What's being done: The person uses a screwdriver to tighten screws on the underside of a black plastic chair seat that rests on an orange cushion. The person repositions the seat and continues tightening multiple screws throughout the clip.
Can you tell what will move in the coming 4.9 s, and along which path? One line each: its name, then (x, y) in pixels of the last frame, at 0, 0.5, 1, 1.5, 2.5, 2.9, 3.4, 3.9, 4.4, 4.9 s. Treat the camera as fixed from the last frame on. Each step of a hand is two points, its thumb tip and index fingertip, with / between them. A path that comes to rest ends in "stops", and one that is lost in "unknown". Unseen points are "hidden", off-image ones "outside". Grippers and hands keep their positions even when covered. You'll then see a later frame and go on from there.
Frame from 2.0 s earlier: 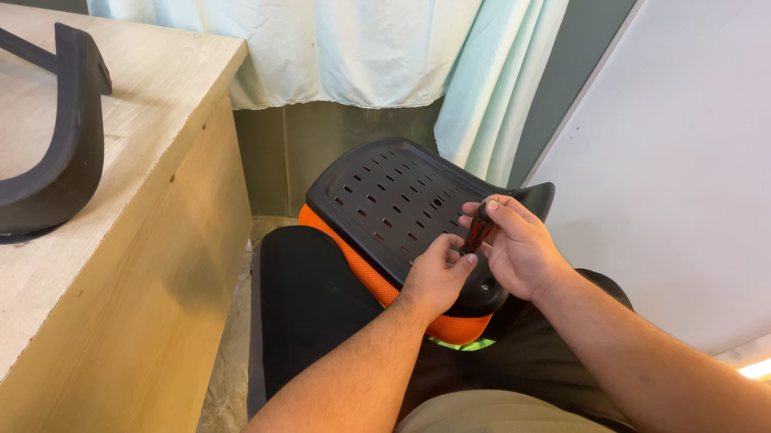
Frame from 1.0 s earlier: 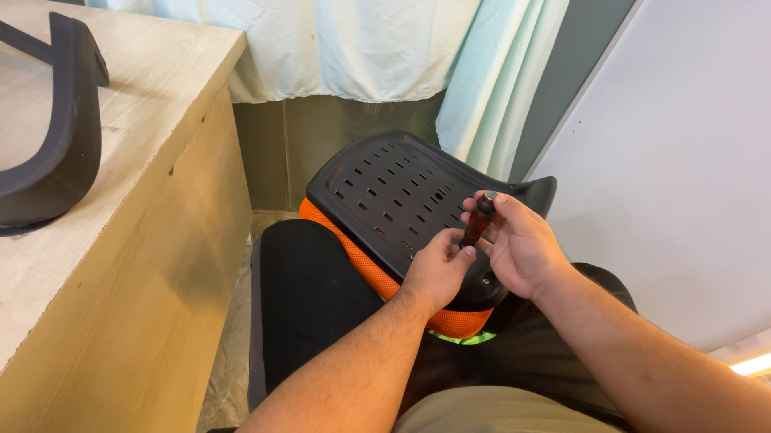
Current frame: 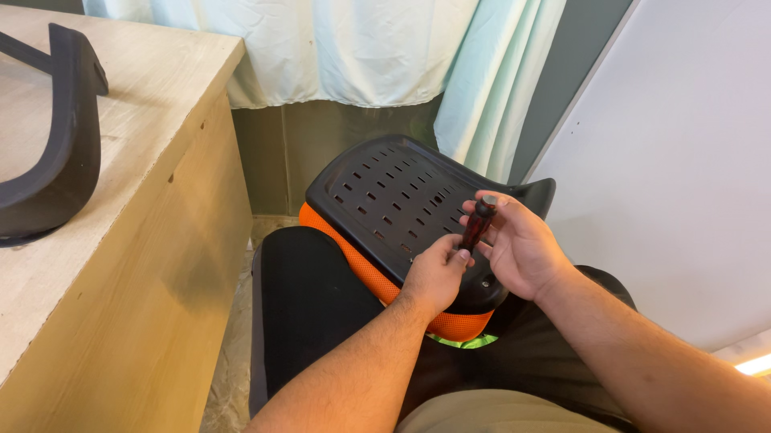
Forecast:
left hand: (467, 251)/(469, 244) (467, 255)/(463, 246) (470, 254)/(475, 249) (474, 260)/(470, 251) (469, 252)/(469, 245) (471, 254)/(466, 250) (472, 262)/(466, 242) (472, 261)/(463, 249) (469, 251)/(470, 248) (450, 253)/(457, 252)
right hand: (501, 202)/(484, 198) (494, 205)/(489, 206) (507, 206)/(487, 202) (499, 205)/(493, 201) (503, 204)/(485, 194) (502, 205)/(487, 194) (495, 201)/(476, 200) (488, 203)/(476, 197) (498, 199)/(483, 199) (482, 218)/(473, 194)

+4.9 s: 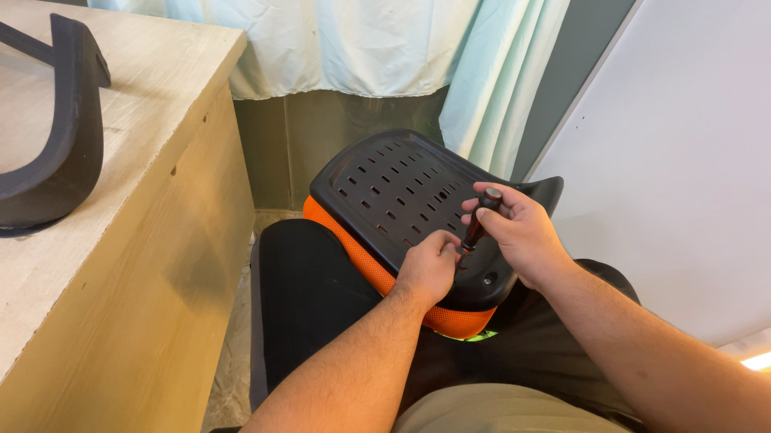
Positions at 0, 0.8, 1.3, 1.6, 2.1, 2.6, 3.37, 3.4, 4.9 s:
red and black screwdriver: (477, 224) (502, 228) (499, 233) (498, 234) (505, 239) (478, 233) (495, 218) (495, 218) (548, 211)
black plastic chair seat with orange cushion: (419, 210) (422, 211) (422, 211) (423, 211) (424, 211) (423, 207) (430, 206) (430, 206) (457, 199)
left hand: (451, 247)/(458, 247) (416, 283)/(417, 272) (444, 273)/(426, 269) (443, 273)/(432, 265) (435, 263)/(432, 259) (436, 234)/(439, 226) (485, 241)/(480, 219) (484, 243)/(480, 220) (456, 237)/(454, 203)
right hand: (483, 212)/(475, 188) (515, 207)/(517, 194) (510, 217)/(511, 204) (510, 218)/(511, 205) (515, 221)/(516, 209) (485, 227)/(484, 213) (487, 226)/(489, 208) (488, 227)/(490, 208) (552, 220)/(553, 202)

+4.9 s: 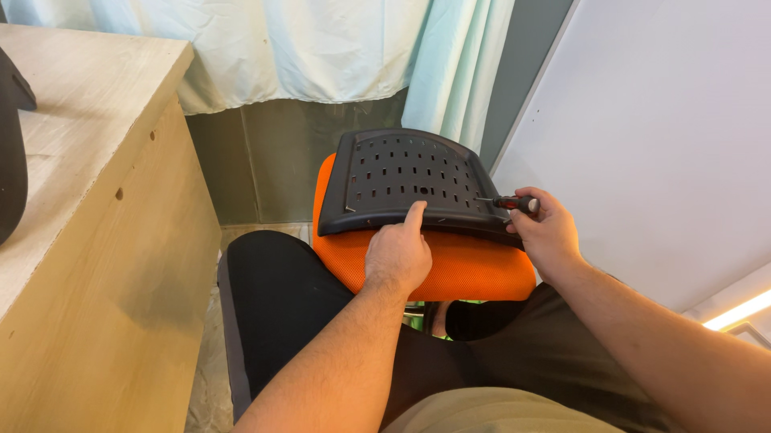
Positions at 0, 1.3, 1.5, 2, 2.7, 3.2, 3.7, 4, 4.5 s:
red and black screwdriver: (510, 203) (472, 235) (462, 237) (459, 230) (438, 219) (435, 213) stops
black plastic chair seat with orange cushion: (419, 198) (427, 212) (422, 212) (418, 206) (425, 212) stops
small metal screw: hidden (461, 256) (461, 256) (459, 267) (456, 278) (455, 286) (455, 289) (454, 293) hidden
left hand: (422, 237)/(419, 202) (437, 233)/(426, 241) (422, 231)/(412, 239) (446, 249)/(445, 208) (435, 233)/(431, 218) (431, 224)/(429, 210) stops
right hand: (514, 212)/(514, 194) (479, 246)/(478, 227) (468, 247)/(467, 228) (459, 240)/(457, 219) (460, 281)/(456, 275) (462, 290)/(456, 291) (459, 292)/(458, 292) (460, 293)/(452, 295) (461, 297)/(461, 295)

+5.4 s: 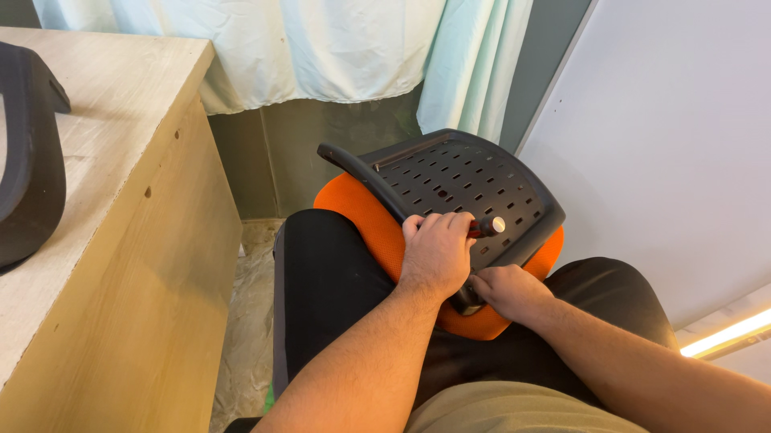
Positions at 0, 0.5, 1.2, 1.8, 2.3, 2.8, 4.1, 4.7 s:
red and black screwdriver: (479, 229) (482, 232) (540, 232) (529, 237) (530, 237) (512, 239) (502, 237) (499, 238)
left hand: (470, 239)/(469, 226) (468, 242)/(469, 229) (476, 267)/(479, 264) (479, 268)/(490, 268) (476, 270)/(484, 275) (502, 268)/(496, 258) (499, 264)/(486, 242) (496, 266)/(484, 249)
right hand: (471, 278)/(478, 291) (481, 263)/(478, 245) (533, 229)/(537, 221) (520, 239)/(525, 222) (521, 239)/(526, 226) (509, 229)/(513, 208) (523, 209)/(513, 209) (520, 210)/(512, 208)

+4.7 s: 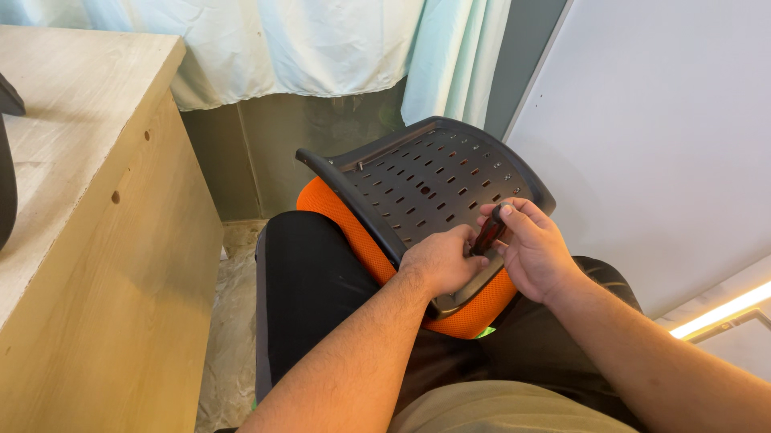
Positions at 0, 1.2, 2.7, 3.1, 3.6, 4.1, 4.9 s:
right hand: (508, 205)/(500, 203) (509, 205)/(490, 205) (503, 208)/(482, 206) (498, 209)/(492, 205) (499, 209)/(480, 206) stops

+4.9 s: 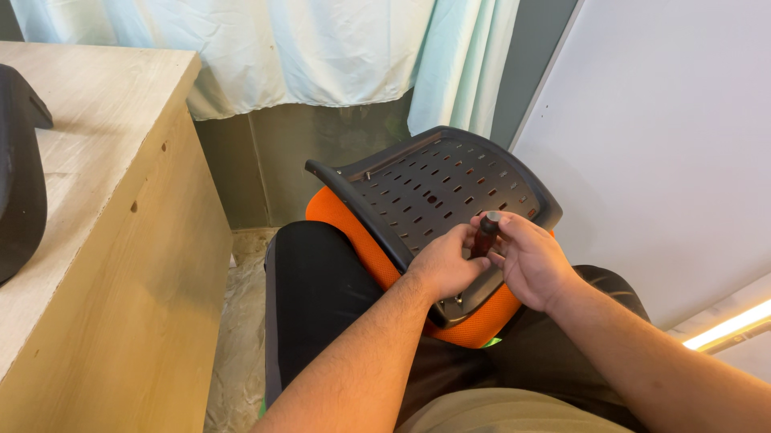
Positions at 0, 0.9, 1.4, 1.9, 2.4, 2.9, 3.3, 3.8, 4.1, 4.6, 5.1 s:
red and black screwdriver: (484, 237) (489, 242) (485, 238) (486, 240) (485, 243) (487, 242) (496, 242) (490, 248) (492, 248) (509, 237) (504, 238)
left hand: (488, 263)/(479, 238) (485, 263)/(482, 246) (484, 262)/(480, 243) (487, 264)/(479, 247) (489, 267)/(478, 247) (491, 268)/(477, 250) (488, 266)/(481, 253) (434, 293)/(433, 291) (435, 295)/(436, 294) (462, 282)/(460, 270) (461, 276)/(455, 285)
right hand: (502, 219)/(481, 219) (507, 218)/(493, 216) (504, 221)/(491, 213) (498, 222)/(489, 214) (496, 224)/(493, 214) (498, 223)/(487, 216) (498, 230)/(487, 215) (491, 230)/(493, 213) (486, 243)/(498, 224) (509, 223)/(524, 206) (506, 224)/(518, 207)

